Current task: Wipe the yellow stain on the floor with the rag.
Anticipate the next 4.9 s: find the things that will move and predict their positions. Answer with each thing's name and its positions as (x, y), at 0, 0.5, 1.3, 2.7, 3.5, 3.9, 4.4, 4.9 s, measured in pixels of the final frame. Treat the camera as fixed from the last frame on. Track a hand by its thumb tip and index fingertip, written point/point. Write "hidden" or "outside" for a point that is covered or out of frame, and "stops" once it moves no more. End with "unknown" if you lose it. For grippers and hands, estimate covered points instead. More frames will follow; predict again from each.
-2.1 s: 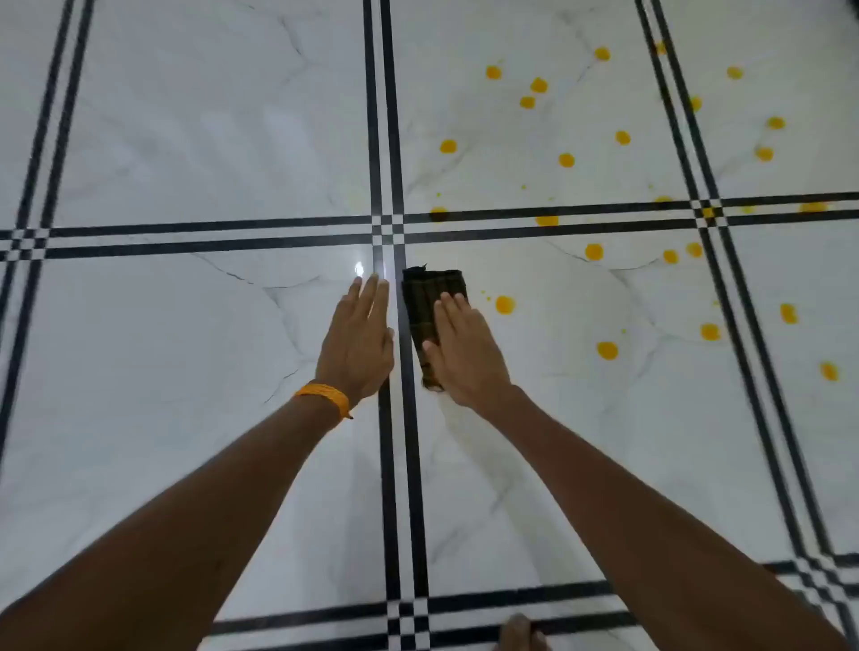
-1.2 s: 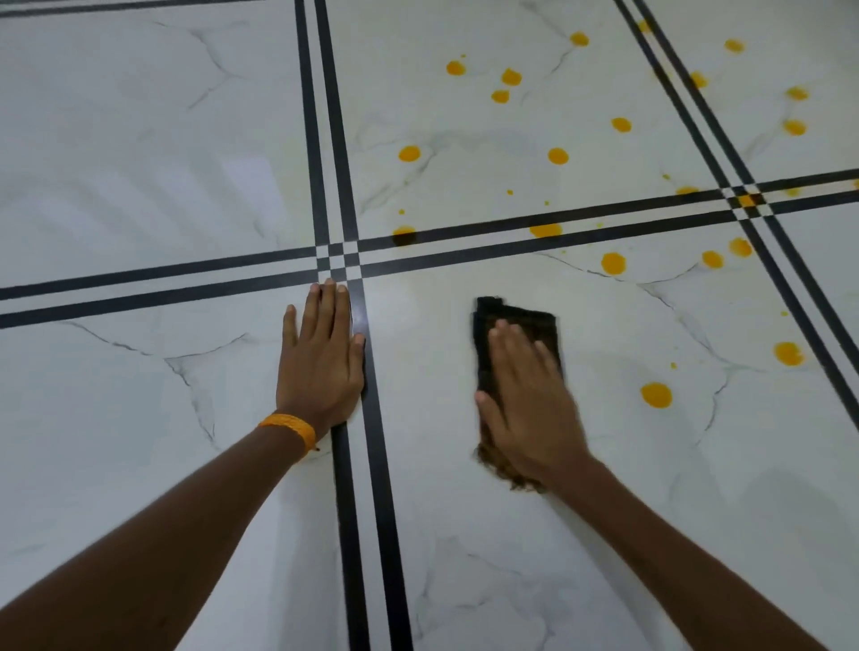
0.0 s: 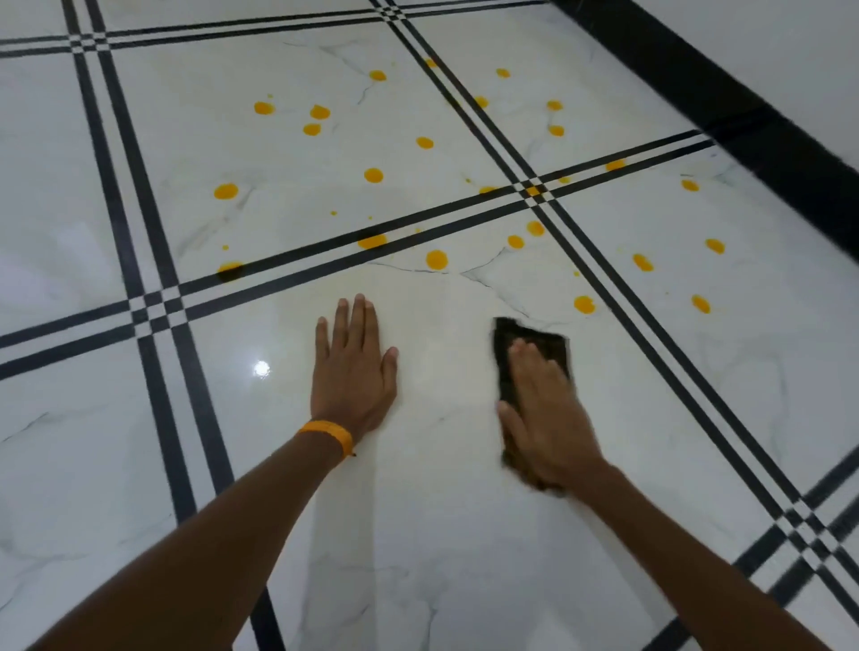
brown and black plaid rag: (534, 401) (566, 386) (564, 342) (720, 342) (714, 392) (680, 390) (691, 346) (660, 306)
left hand: (390, 349)/(366, 308) (390, 348)/(365, 307) (391, 348)/(369, 305) (541, 322)/(519, 280) (543, 322)/(516, 280) (570, 316)/(543, 272) stops
right hand: (504, 402)/(518, 353) (530, 378)/(554, 337) (537, 346)/(546, 299) (688, 329)/(714, 304) (679, 376)/(704, 344) (679, 354)/(677, 329) (698, 314)/(696, 306) (659, 353)/(646, 343)

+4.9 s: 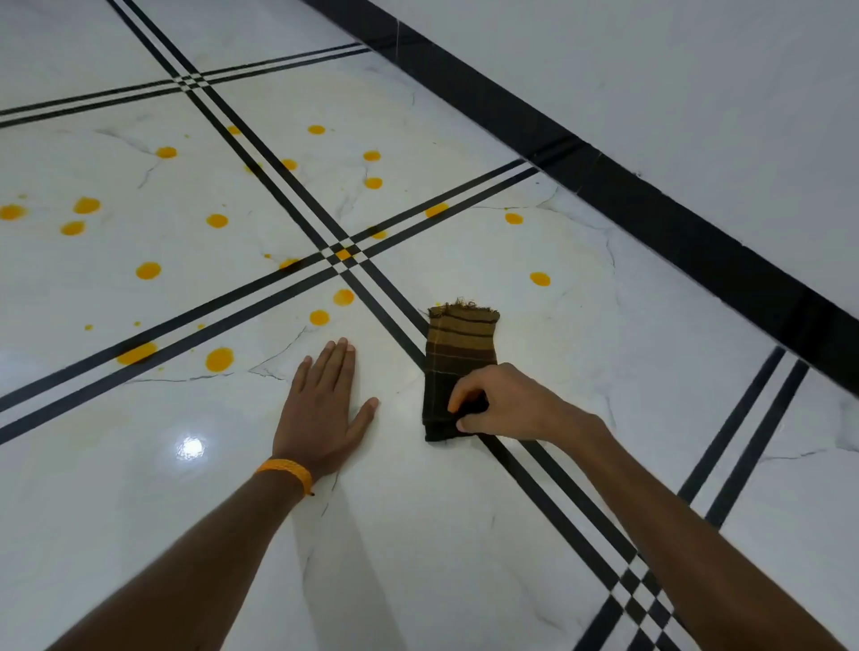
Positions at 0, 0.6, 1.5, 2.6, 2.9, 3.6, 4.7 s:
brown and black plaid rag: (459, 370) (498, 302) (510, 312) (374, 350) (346, 296) (397, 322) (512, 266)
left hand: (373, 397)/(349, 347) (371, 381)/(364, 333) (374, 382)/(365, 333) (303, 405)/(275, 364) (303, 406)/(272, 364) (300, 407)/(275, 364) (396, 322)/(371, 285)
right hand: (463, 424)/(453, 414) (480, 276)/(501, 260) (487, 288)/(503, 272) (346, 339)/(337, 305) (304, 276)/(323, 252) (360, 312)/(356, 278) (493, 241)/(505, 229)

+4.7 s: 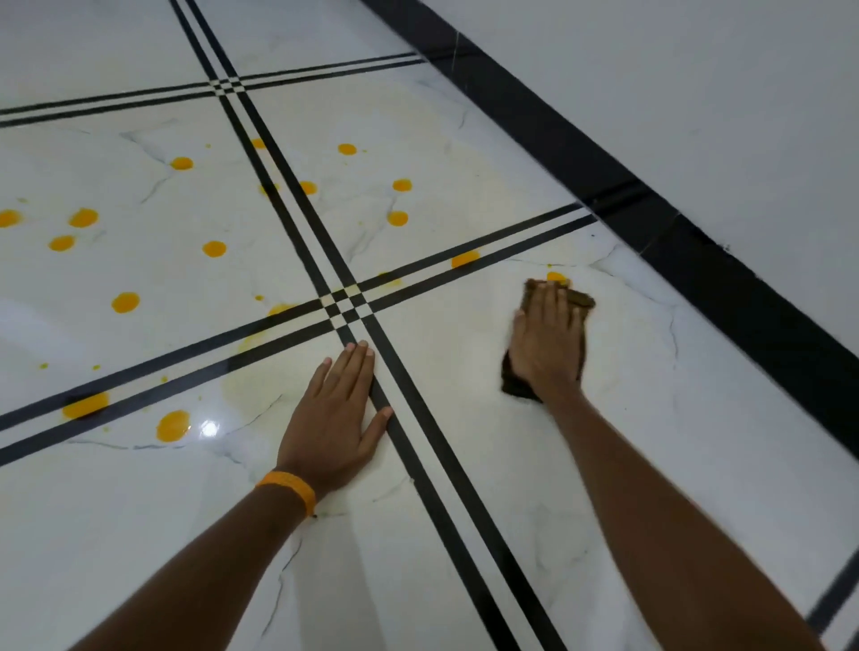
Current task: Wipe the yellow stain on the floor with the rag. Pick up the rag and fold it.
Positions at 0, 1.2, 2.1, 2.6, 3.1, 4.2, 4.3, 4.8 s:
brown and black plaid rag: (546, 341) (566, 343) (394, 386) (316, 386) (287, 444) (427, 413) (390, 442) (389, 449)
left hand: (388, 404)/(368, 350) (389, 402)/(369, 347) (149, 495)/(79, 457) (152, 492)/(85, 452) (151, 494)/(81, 454) (154, 495)/(87, 456) (155, 494)/(89, 458) (215, 423)/(210, 404)
right hand: (526, 310)/(545, 292) (541, 321)/(549, 291) (359, 371)/(369, 329) (266, 372)/(285, 327) (247, 445)/(234, 393) (385, 398)/(400, 347) (347, 429)/(354, 371) (362, 421)/(376, 425)

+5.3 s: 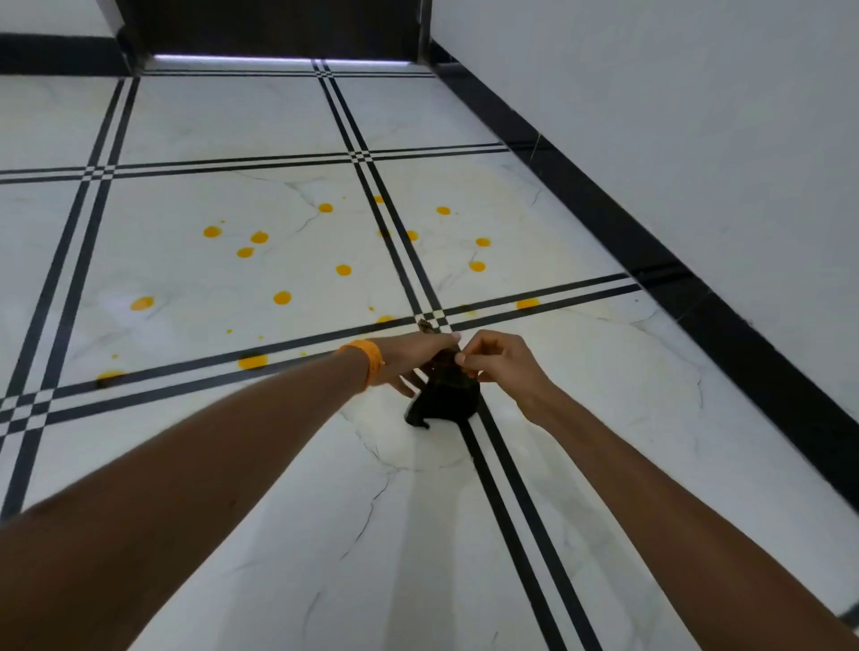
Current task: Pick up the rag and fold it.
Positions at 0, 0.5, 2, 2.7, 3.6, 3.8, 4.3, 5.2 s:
brown and black plaid rag: (446, 383) (469, 319) (483, 326) (477, 342) (463, 349) (460, 317) (532, 212) (491, 298)
left hand: (459, 337)/(451, 364) (477, 299)/(480, 286) (433, 307)/(425, 294) (501, 274)/(485, 274) (507, 254)/(504, 252) (499, 268)/(491, 255) (455, 227)/(470, 192) (399, 249)/(444, 252)
right hand: (458, 360)/(464, 363) (504, 317)/(497, 313) (518, 285)/(517, 293) (514, 314)/(512, 326) (562, 281)/(474, 300) (503, 284)/(471, 282) (558, 254)/(549, 220) (595, 275)/(557, 278)

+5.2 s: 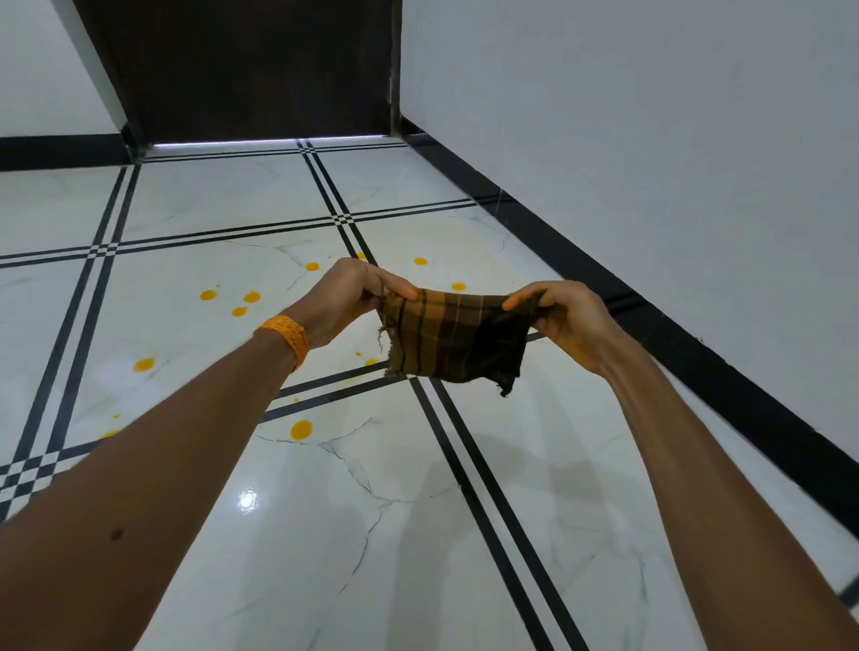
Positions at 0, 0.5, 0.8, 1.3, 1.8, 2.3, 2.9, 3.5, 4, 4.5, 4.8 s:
brown and black plaid rag: (456, 336) (454, 346) (468, 303) (439, 348) (447, 344) (455, 332) (475, 343) (428, 318) (386, 251) hidden hidden
left hand: (374, 300)/(413, 299) (413, 311)/(407, 294) (411, 246)/(419, 248) (426, 326)/(427, 323) (420, 328)/(412, 311) (403, 318)/(403, 310) (456, 365)/(470, 337) (445, 308)/(444, 296) (393, 204)/(398, 221) unknown
right hand: (542, 310)/(509, 314) (504, 336)/(512, 322) (521, 294)/(504, 292) (493, 313)/(479, 309) (486, 331)/(492, 298) (490, 332)/(483, 326) (444, 313)/(441, 297) (464, 282)/(448, 312) (382, 218)/(375, 224) unknown

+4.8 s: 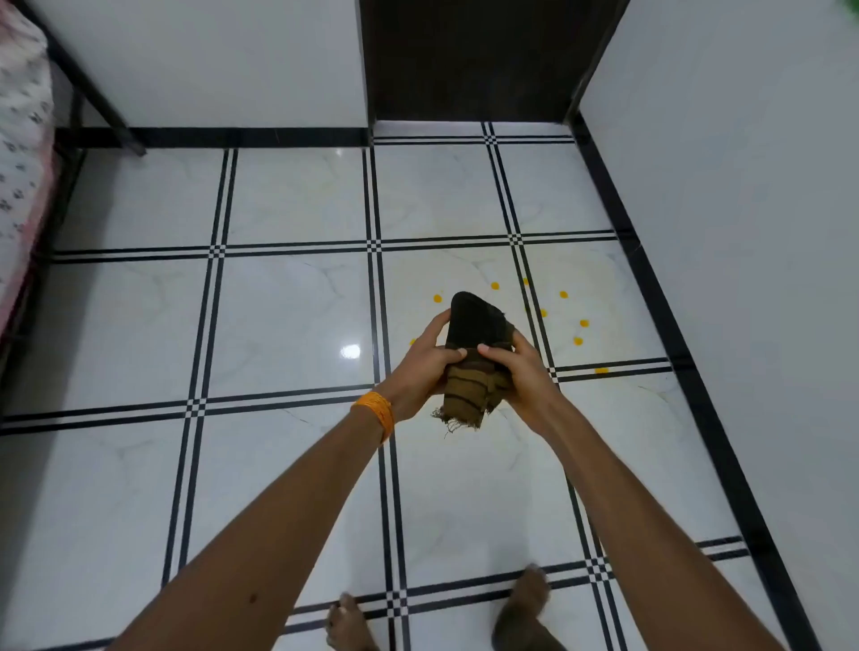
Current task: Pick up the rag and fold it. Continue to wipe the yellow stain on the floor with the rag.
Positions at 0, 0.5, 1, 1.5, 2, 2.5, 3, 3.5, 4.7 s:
brown and black plaid rag: (475, 360) (391, 308) (384, 356) (384, 358) (384, 365) (409, 357) (392, 353) (391, 361) (467, 375)
left hand: (463, 350)/(462, 311) (380, 302)/(383, 271) (375, 350)/(381, 333) (374, 351)/(375, 344) (364, 333)/(367, 319) (378, 321)/(380, 306) (377, 320)/(381, 305) (378, 320)/(381, 305) (425, 334)/(428, 317)
right hand: (477, 349)/(479, 324) (393, 301)/(400, 271) (381, 359)/(393, 340) (384, 360)/(393, 351) (373, 347)/(388, 336) (402, 338)/(419, 330) (381, 338)/(396, 327) (381, 350)/(392, 336) (464, 354)/(484, 354)

